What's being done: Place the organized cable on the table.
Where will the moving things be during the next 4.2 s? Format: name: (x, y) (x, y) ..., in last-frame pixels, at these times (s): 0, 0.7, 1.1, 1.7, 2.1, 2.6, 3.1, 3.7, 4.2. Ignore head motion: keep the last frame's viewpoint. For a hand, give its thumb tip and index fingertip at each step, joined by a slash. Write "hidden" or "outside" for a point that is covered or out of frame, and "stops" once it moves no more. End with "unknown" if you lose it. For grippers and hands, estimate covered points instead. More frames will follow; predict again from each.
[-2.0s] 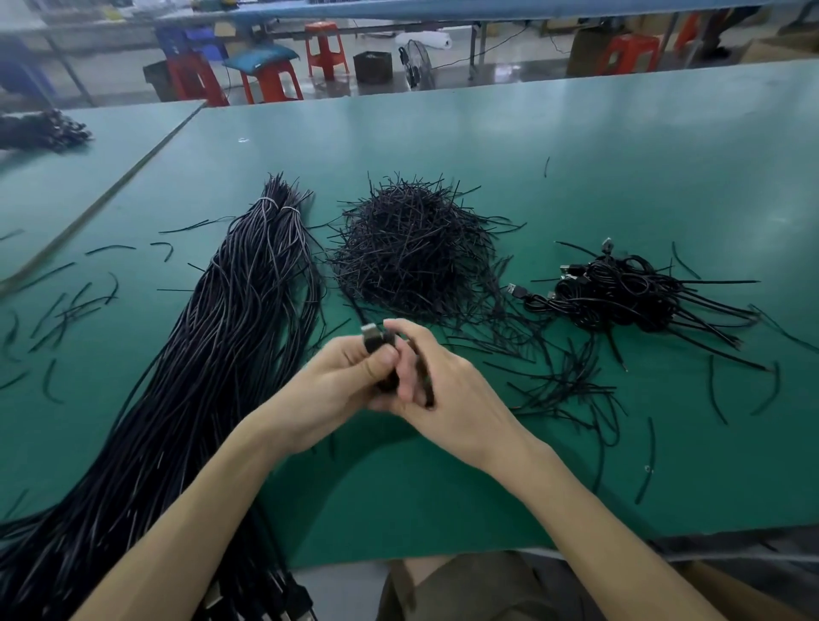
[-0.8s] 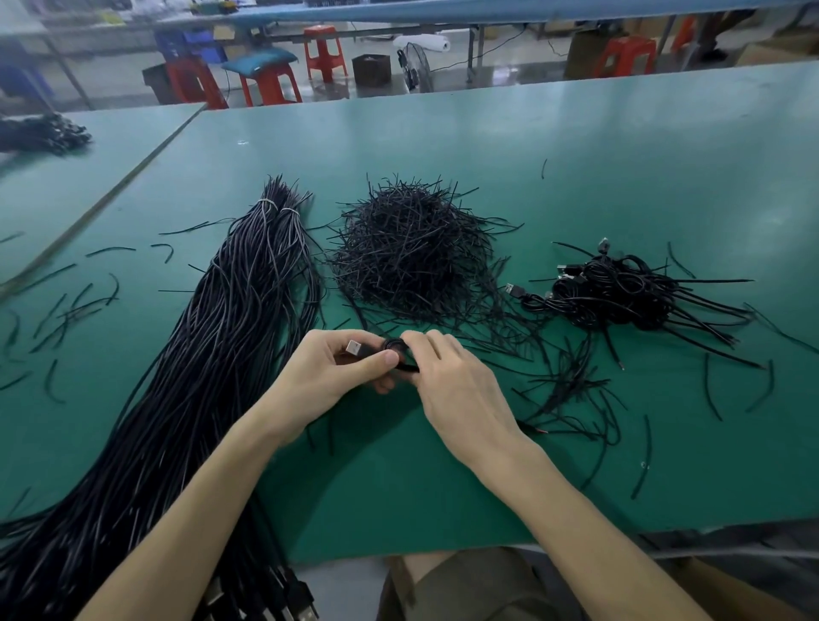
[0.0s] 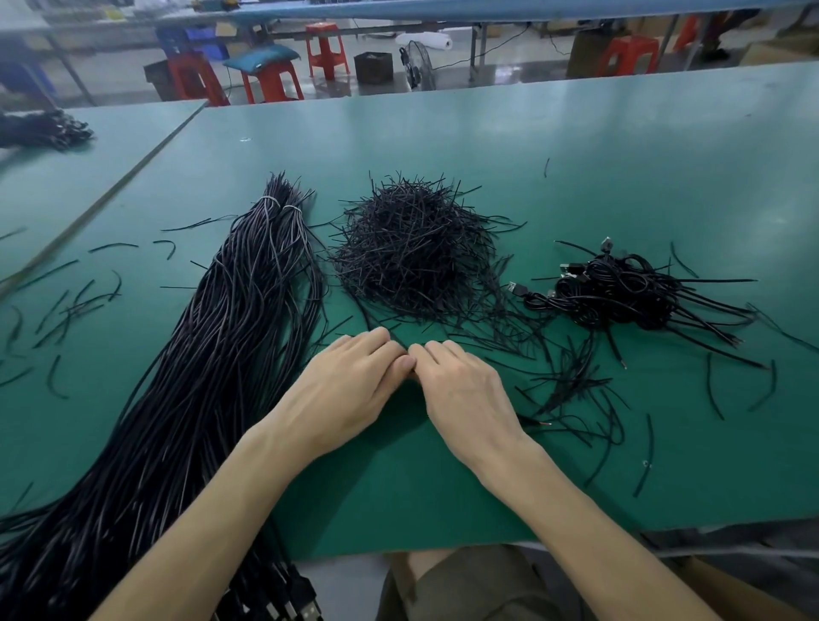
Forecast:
black USB cable: (409, 361) (350, 315) (367, 324) (400, 328) (397, 322) (404, 345) (408, 349) (411, 346) (409, 354)
black twist tie: hidden hidden hidden (415, 340) (399, 344) (391, 361) (395, 360) (415, 344) (411, 354)
left hand: (408, 355)/(402, 365) (341, 303)/(330, 347) (355, 312)/(344, 356) (391, 331)/(375, 370) (381, 315)/(370, 364) (390, 328)/(416, 363) (392, 332)/(379, 380) (400, 337)/(401, 371) (411, 343)/(403, 368)
right hand: (426, 378)/(420, 377) (477, 357)/(470, 334) (486, 352)/(467, 332) (414, 353)/(420, 337) (399, 354)/(418, 347) (389, 365)/(385, 331) (392, 368)/(397, 361) (432, 340)/(429, 348) (429, 361)/(420, 368)

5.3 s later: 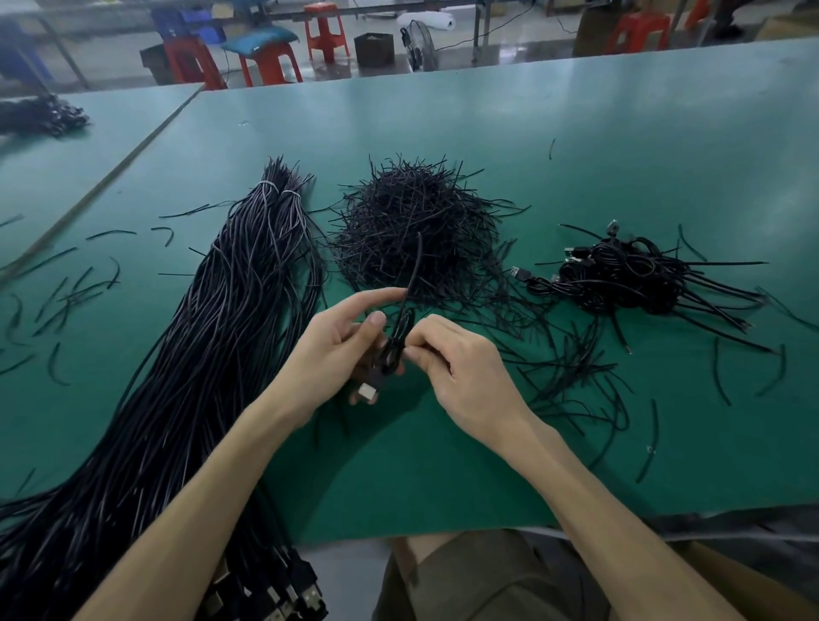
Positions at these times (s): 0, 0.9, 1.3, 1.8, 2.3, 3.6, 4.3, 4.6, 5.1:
black USB cable: (395, 343) (414, 347) (414, 325) (422, 320) (404, 334) (408, 326) (580, 272) (580, 284) (577, 297)
black twist tie: (402, 346) (417, 333) (424, 328) (437, 318) (418, 336) hidden hidden hidden hidden
left hand: (384, 313)/(404, 288) (401, 328)/(400, 324) (408, 334)/(400, 311) (382, 319)/(412, 299) (417, 348)/(423, 291) (398, 326)/(391, 325) (249, 328)/(218, 320) (245, 334)/(208, 320) (247, 312)/(230, 337)
right hand: (409, 345)/(416, 359) (443, 346)/(430, 346) (443, 333)/(426, 326) (445, 318)/(449, 334) (437, 345)/(438, 351) (412, 338)/(431, 315) (568, 271)/(570, 272) (567, 272)/(574, 261) (523, 286)/(519, 274)

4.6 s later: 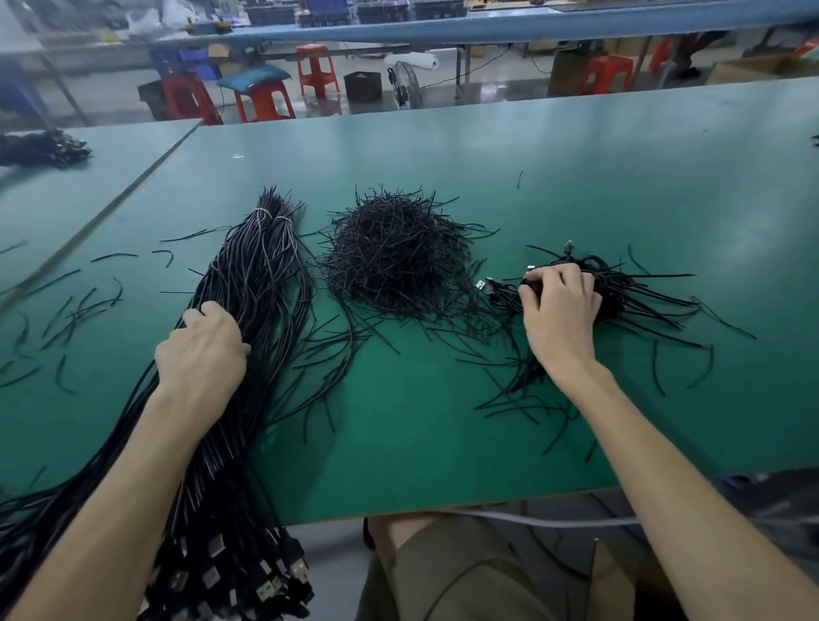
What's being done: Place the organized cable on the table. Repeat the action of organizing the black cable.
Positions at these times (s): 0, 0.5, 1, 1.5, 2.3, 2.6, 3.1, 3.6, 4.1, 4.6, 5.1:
black USB cable: hidden (247, 327) (388, 346) (396, 328) (350, 322) (347, 339) (383, 341) (336, 321) (387, 344) (329, 315) (363, 324)
left hand: (241, 344)/(207, 331) (243, 324)/(228, 345) (395, 336)/(389, 368) (326, 308)/(337, 317) (320, 271)/(357, 295) (351, 301)/(334, 349) (391, 341)/(390, 363) (322, 280)/(344, 310) (391, 347)/(364, 372) (314, 279)/(346, 295) (376, 326)/(367, 353)
right hand: (527, 285)/(534, 276) (488, 297)/(484, 287) (418, 352)/(380, 337) (471, 336)/(465, 291) (372, 344)/(375, 371) (362, 356)/(401, 375) (397, 323)/(400, 363) (361, 360)/(372, 375) (401, 341)/(399, 348) (368, 350)/(375, 369) (393, 331)/(392, 336)

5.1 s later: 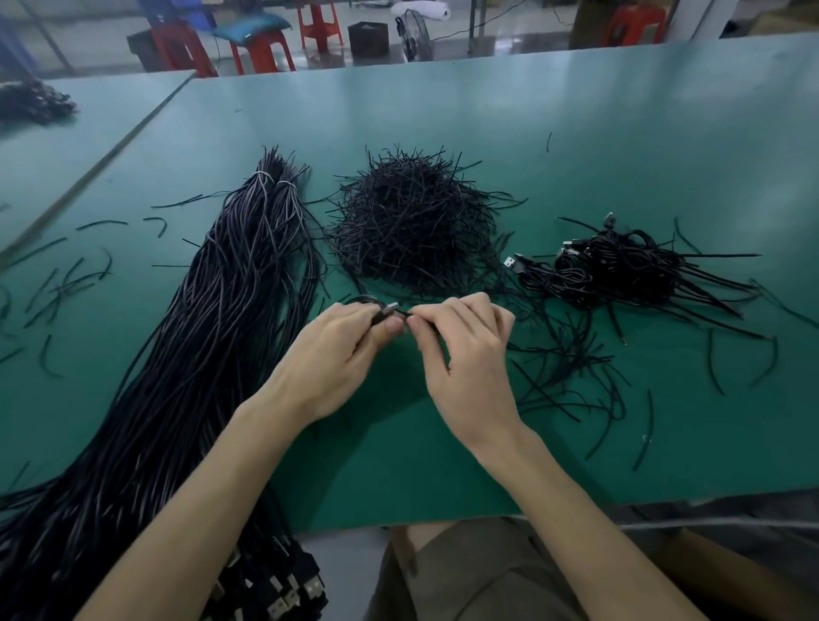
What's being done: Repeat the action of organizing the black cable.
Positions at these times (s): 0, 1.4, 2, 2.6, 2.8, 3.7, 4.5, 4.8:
black USB cable: (381, 309) (382, 313) (321, 276) (403, 333) (397, 337) (375, 296) (385, 321) (396, 329)
left hand: (397, 312)/(384, 340) (381, 322)/(393, 341) (334, 267)/(344, 286) (424, 349)/(414, 354) (425, 359)/(411, 363) (387, 295)/(389, 319) (405, 312)/(394, 336) (413, 333)/(394, 330)
right hand: (416, 317)/(414, 322) (423, 343)/(398, 324) (506, 240)/(447, 239) (470, 244)/(426, 240) (464, 241)/(420, 242) (339, 332)/(387, 259) (401, 350)/(396, 298) (430, 345)/(411, 343)

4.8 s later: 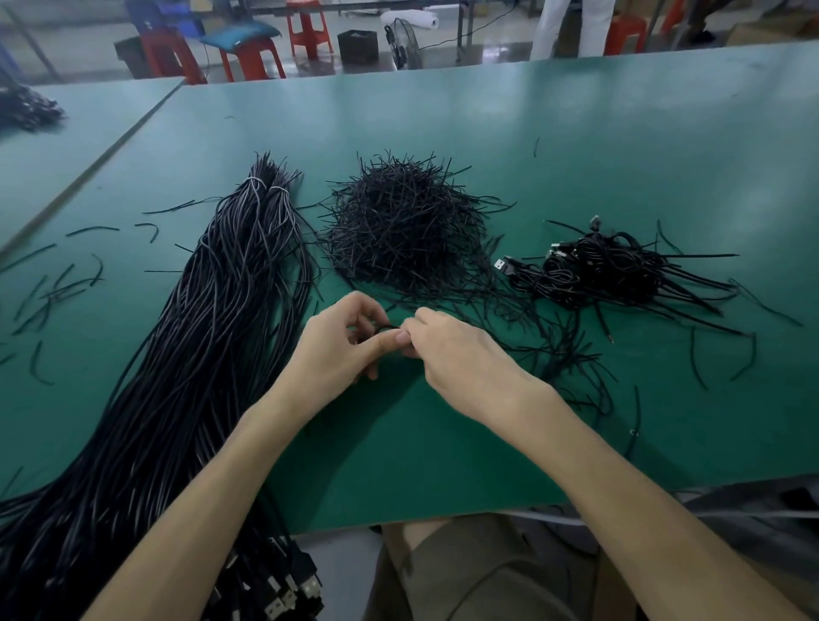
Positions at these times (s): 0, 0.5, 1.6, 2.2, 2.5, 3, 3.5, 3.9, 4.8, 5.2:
black USB cable: (390, 330) (407, 336) (358, 293) (361, 293) (406, 286) (421, 297) (415, 313) (418, 310) (401, 317) (402, 324)
black twist tie: hidden hidden hidden (459, 310) (411, 306) (410, 313) (400, 327) (403, 324) (411, 320) (413, 321)
left hand: (407, 335)/(388, 331) (402, 328)/(381, 354) (342, 290)/(332, 333) (346, 288)/(336, 332) (387, 282)/(391, 324) (402, 289)/(392, 334) (405, 300)/(405, 343) (399, 298)/(384, 342) (409, 305)/(410, 323) (403, 321)/(420, 273)
right hand: (423, 346)/(405, 344) (425, 357)/(412, 338) (463, 318)/(482, 311) (471, 304)/(473, 310) (423, 293)/(435, 301) (413, 310)/(441, 301) (400, 329)/(391, 306) (404, 324)/(410, 323) (410, 323)/(417, 336) (422, 317)/(425, 331)

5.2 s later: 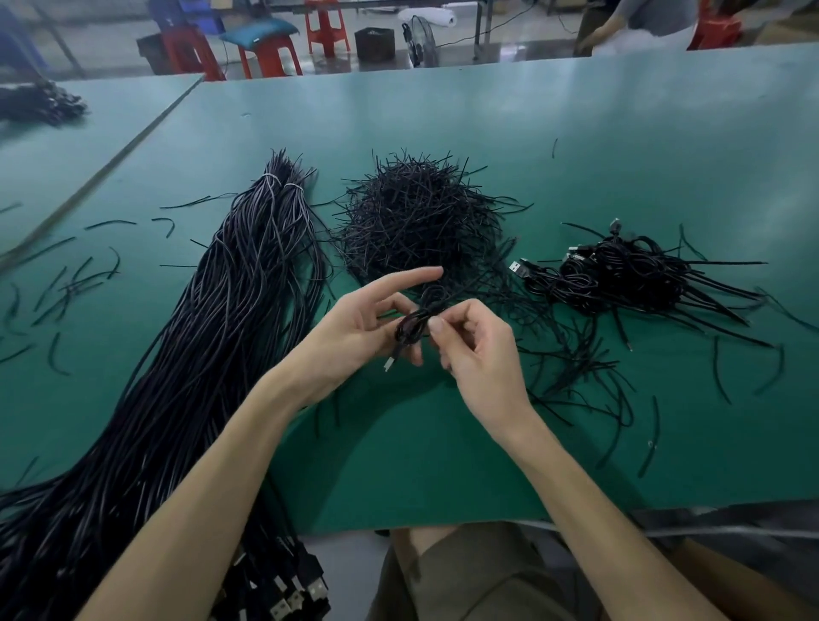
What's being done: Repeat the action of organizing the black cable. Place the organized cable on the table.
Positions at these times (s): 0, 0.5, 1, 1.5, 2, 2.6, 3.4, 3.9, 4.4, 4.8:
black USB cable: (415, 325) (427, 332) (436, 306) (428, 302) (421, 312) (419, 320) (425, 301) (412, 308) (542, 241) (557, 269)
left hand: (416, 322)/(435, 274) (427, 332)/(429, 313) (427, 311)/(413, 319) (421, 300)/(413, 323) (413, 306)/(416, 310) (400, 290)/(413, 311) (419, 317)/(426, 310) (412, 310)/(404, 337) (304, 289)/(297, 286) (301, 296)/(293, 294)
right hand: (436, 319)/(438, 333) (433, 346)/(429, 342) (428, 313)/(419, 329) (424, 332)/(431, 340) (422, 328)/(433, 343) (432, 325)/(437, 335) (439, 313)/(443, 318) (425, 323)/(424, 285) (536, 254)/(548, 238) (560, 275)/(580, 258)

